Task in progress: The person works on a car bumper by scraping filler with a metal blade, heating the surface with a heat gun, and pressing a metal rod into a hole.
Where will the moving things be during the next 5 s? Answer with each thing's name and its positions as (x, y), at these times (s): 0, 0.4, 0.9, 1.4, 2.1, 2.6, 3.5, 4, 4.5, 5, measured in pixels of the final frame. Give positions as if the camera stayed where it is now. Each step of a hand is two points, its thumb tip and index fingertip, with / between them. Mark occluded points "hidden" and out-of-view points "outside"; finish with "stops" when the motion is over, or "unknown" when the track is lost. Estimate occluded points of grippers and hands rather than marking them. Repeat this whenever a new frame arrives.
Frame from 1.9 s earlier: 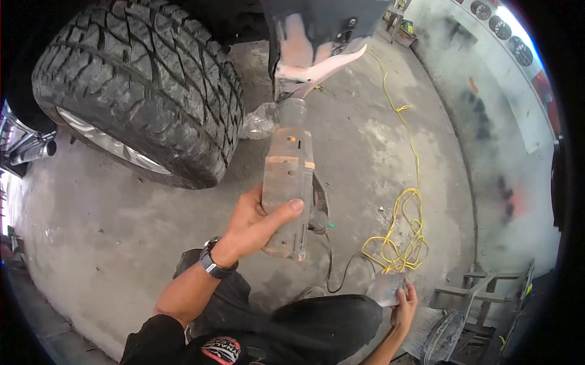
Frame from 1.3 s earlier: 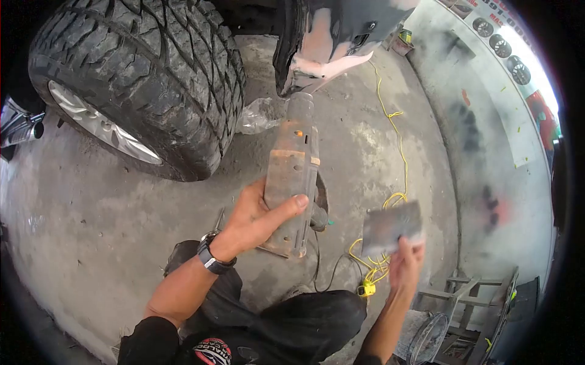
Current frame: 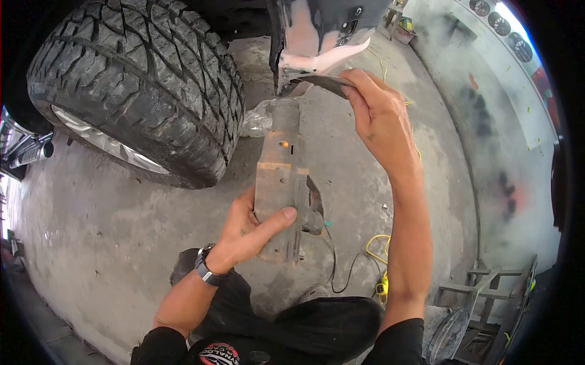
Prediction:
flat metal scraper blade: (324, 83) (328, 81) (335, 82) (307, 86) (308, 83) (330, 82) (338, 89) (329, 89) (320, 87) (325, 91)
right hand: (351, 89)/(340, 76) (355, 91)/(345, 75) (360, 93)/(351, 77) (333, 93)/(324, 83) (341, 101)/(326, 83) (356, 99)/(345, 82) (359, 97)/(356, 87) (349, 98)/(344, 84) (344, 98)/(340, 88) (345, 99)/(343, 89)

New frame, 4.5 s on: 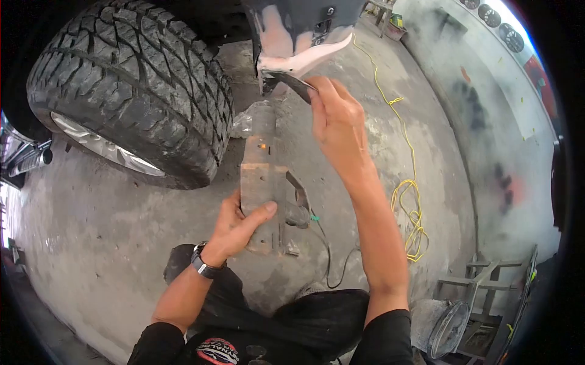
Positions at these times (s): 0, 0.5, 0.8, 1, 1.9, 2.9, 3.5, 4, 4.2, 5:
gray heat gun: (263, 180) (267, 181) (267, 180) (266, 178) (265, 177) (264, 178) (268, 176) (280, 171) (284, 172) (286, 169)
flat metal scraper blade: (294, 85) (300, 89) (287, 89) (300, 85) (283, 90) (283, 101) (322, 171) (365, 219) (366, 225) (361, 222)
left hand: (272, 204)/(268, 190) (276, 206)/(272, 191) (277, 202)/(271, 190) (275, 201)/(268, 188) (276, 200)/(268, 189) (274, 198)/(265, 187) (279, 198)/(269, 183) (291, 190)/(281, 178) (295, 191)/(284, 179) (296, 187)/(285, 177)
right hand: (318, 93)/(314, 85) (320, 94)/(317, 85) (312, 98)/(307, 89) (315, 96)/(309, 86) (309, 96)/(305, 88) (302, 109)/(293, 101) (330, 169)/(334, 165) (366, 211)/(368, 209) (368, 216)/(369, 214) (366, 216)/(365, 212)

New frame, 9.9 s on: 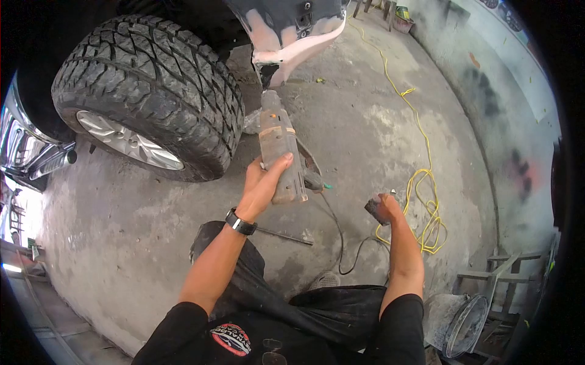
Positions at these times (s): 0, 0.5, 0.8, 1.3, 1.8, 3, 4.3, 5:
gray heat gun: (280, 147) (282, 147) (281, 147) (309, 161) (340, 175) (336, 204) (336, 193) (336, 193)
T-handle metal rod: (278, 235) (278, 235) (278, 235) (278, 235) (278, 235) (272, 234) (300, 218) (285, 144)
left hand: (288, 156)/(283, 155) (289, 159)/(284, 156) (289, 160)/(284, 155) (302, 172)/(301, 170) (320, 173)/(326, 177) (261, 226)/(259, 238) (293, 200)/(289, 200) (275, 163)/(278, 154)
right hand: (379, 204)/(378, 201) (379, 204)/(378, 201) (380, 203)/(379, 201) (381, 201)/(380, 195) (372, 186)/(373, 179) (346, 230)/(349, 214) (297, 168)/(308, 169) (274, 136)/(279, 131)

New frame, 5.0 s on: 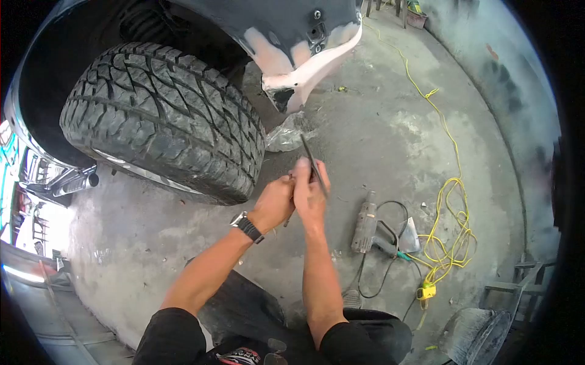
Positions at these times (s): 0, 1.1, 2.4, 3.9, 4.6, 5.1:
T-handle metal rod: (309, 171) (304, 158) (299, 155) (301, 153) (309, 154) (302, 151)
left hand: (299, 193)/(302, 183) (225, 96)/(266, 87) (221, 99)/(262, 96) (227, 102)/(260, 97) (230, 103)/(264, 99) (231, 102)/(266, 99)
right hand: (296, 167)/(302, 159) (295, 142)/(299, 144) (287, 132)/(288, 139) (289, 126)/(291, 136) (298, 131)/(299, 145) (291, 124)/(294, 138)

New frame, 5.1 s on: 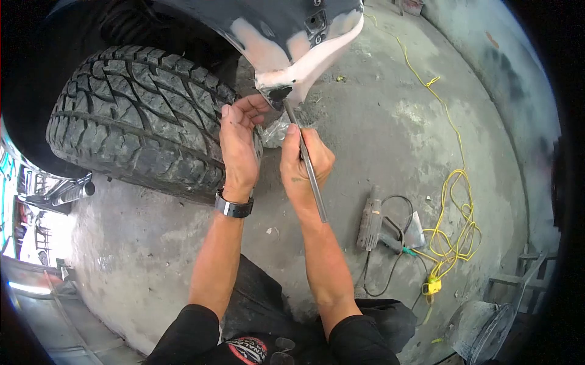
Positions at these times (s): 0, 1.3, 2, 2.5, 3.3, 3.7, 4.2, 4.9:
left hand: (221, 106)/(261, 99) (228, 111)/(260, 103) (223, 110)/(255, 101) (230, 102)/(259, 98) (233, 108)/(262, 103) (235, 110)/(262, 104) (236, 108)/(260, 100) (249, 118)/(268, 105)
right hand: (292, 127)/(296, 144) (300, 132)/(302, 145) (298, 130)/(299, 142) (293, 123)/(297, 139) (304, 139)/(303, 153) (291, 134)/(295, 149) (286, 124)/(290, 142) (297, 145)/(298, 160)

